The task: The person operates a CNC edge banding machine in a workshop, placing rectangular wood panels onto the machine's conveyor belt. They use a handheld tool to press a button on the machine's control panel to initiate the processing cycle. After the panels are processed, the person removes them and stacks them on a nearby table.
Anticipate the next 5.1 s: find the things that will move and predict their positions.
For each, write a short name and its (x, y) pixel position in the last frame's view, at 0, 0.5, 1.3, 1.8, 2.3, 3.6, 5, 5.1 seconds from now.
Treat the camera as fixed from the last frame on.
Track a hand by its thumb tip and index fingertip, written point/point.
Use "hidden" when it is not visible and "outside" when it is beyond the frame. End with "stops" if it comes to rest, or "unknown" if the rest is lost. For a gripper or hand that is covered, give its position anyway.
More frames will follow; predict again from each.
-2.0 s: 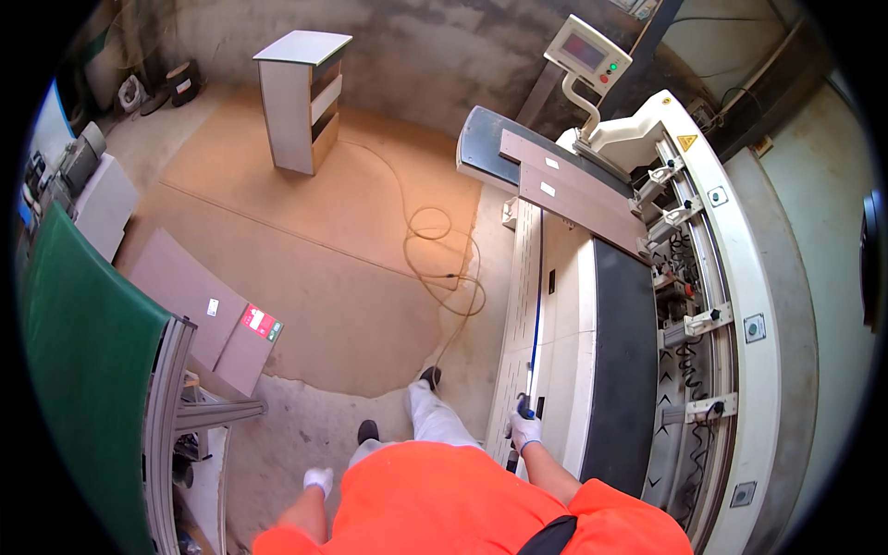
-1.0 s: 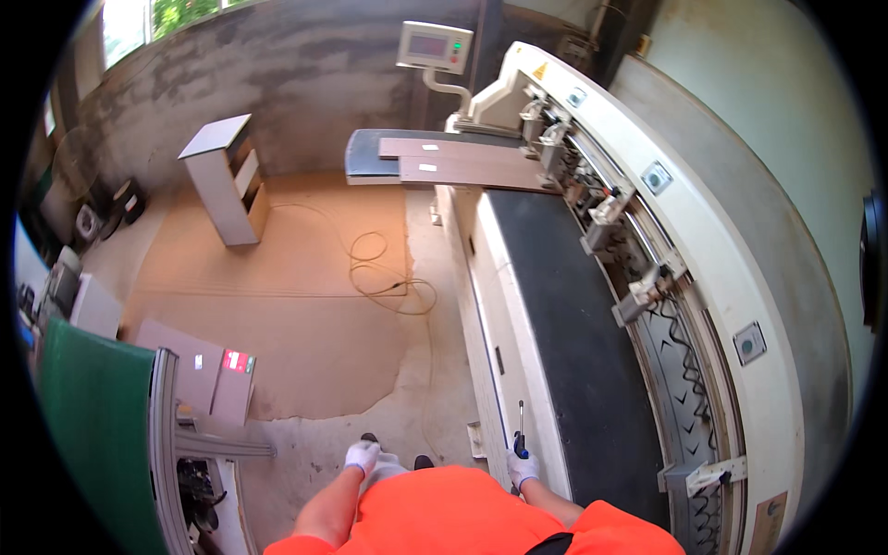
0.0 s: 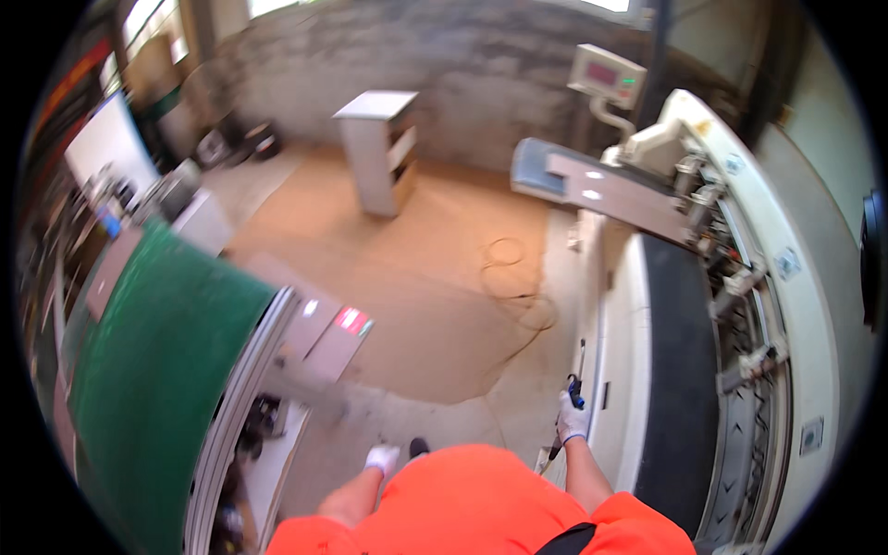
blue air blow gun: (574, 390) (511, 388) (541, 310) (607, 307) (620, 299) (643, 236) (677, 270) (677, 270)
left hand: (398, 451)/(394, 456) (362, 464)/(359, 469) (398, 417)/(394, 425) (437, 353)/(432, 359) (462, 280)/(457, 285) (569, 204)/(570, 207) (573, 212)/(559, 208) (563, 214)/(547, 218)
right hand: (564, 393)/(566, 403) (498, 392)/(504, 398) (533, 309)/(534, 318) (599, 302)/(598, 315) (612, 288)/(609, 298) (646, 221)/(639, 228) (610, 229)/(607, 238) (600, 231)/(596, 240)

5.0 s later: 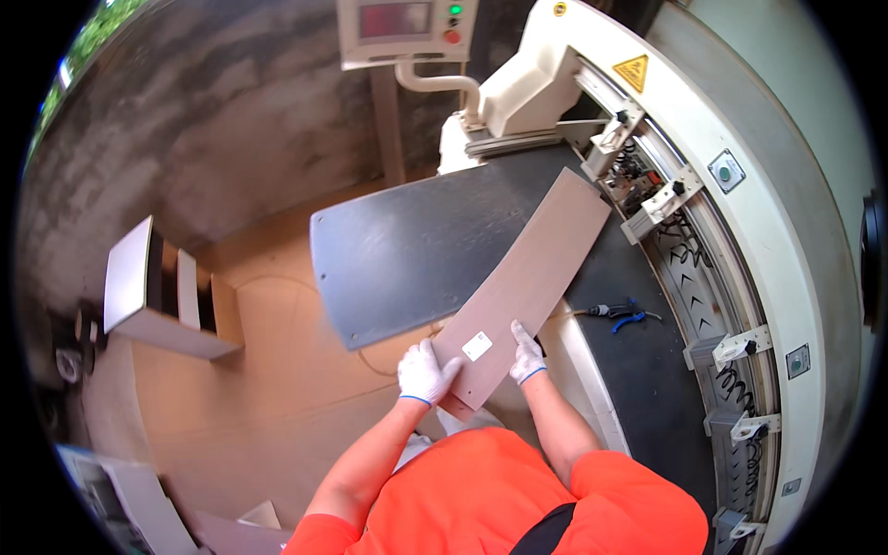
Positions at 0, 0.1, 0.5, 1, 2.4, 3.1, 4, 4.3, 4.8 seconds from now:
pair of narrow brown panels with white labels: (524, 289) (508, 305) (412, 416) (338, 554) (274, 534) outside hidden hidden hidden
stack of brown panels with red label: (239, 534) (239, 534) (239, 534) (239, 534) outside outside hidden hidden hidden
left hand: (456, 358)/(429, 351) (444, 375)/(420, 376) (373, 472)/(368, 481) outside (372, 546)/(381, 547) outside outside unknown
right hand: (516, 322)/(511, 321) (504, 338)/(498, 337) (447, 367)/(430, 376) (310, 501)/(317, 497) (250, 524)/(255, 520) outside outside unknown

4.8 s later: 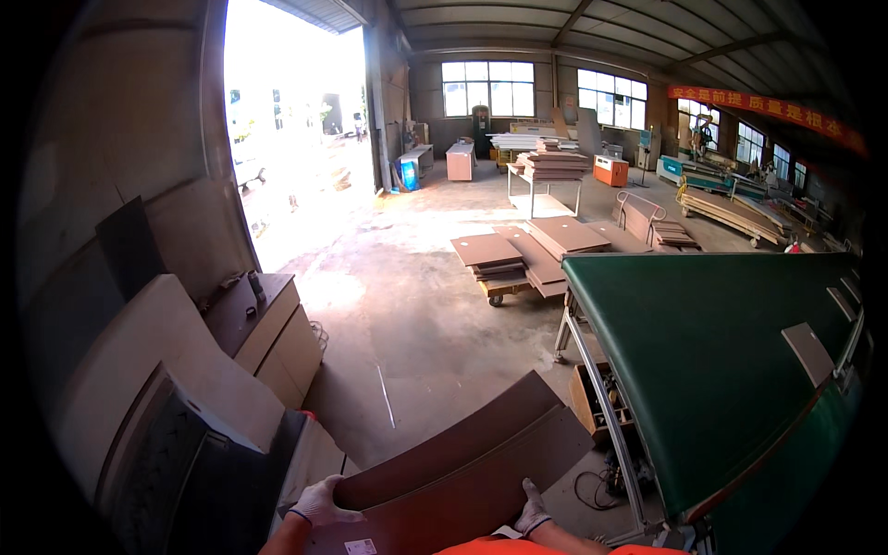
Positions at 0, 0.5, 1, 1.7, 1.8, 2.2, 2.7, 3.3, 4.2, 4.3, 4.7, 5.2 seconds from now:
pair of narrow brown panels with white labels: (451, 479) (397, 327) (403, 263) (416, 215) (420, 212) (429, 197) (454, 189) (498, 161) (543, 153) (547, 152) (551, 148) (532, 149)
stack of brown panels with red label: hidden hidden hidden hidden hidden (405, 183) (429, 176) (477, 156) (532, 141) stops
left hand: (363, 517)/(342, 481) (339, 355)/(321, 340) (359, 270)/(348, 265) (386, 208)/(381, 208) (392, 204)/(388, 204) (406, 189)/(403, 189) (434, 181)/(434, 181) (478, 161)/(478, 161) (529, 149)/(530, 150) (534, 151)/(536, 151) (542, 152)/(544, 155) (521, 152)/(523, 154)
right hand: (527, 473)/(509, 473) (440, 315)/(433, 323) (432, 265)/(425, 273) (437, 224)/(433, 228) (441, 220)/(437, 224) (447, 201)/(444, 206) (466, 194)/(465, 197) (505, 161)/(508, 164) (554, 154)/(558, 156) (554, 156)/(560, 157) (546, 153)/(550, 156) (519, 152)/(522, 155)

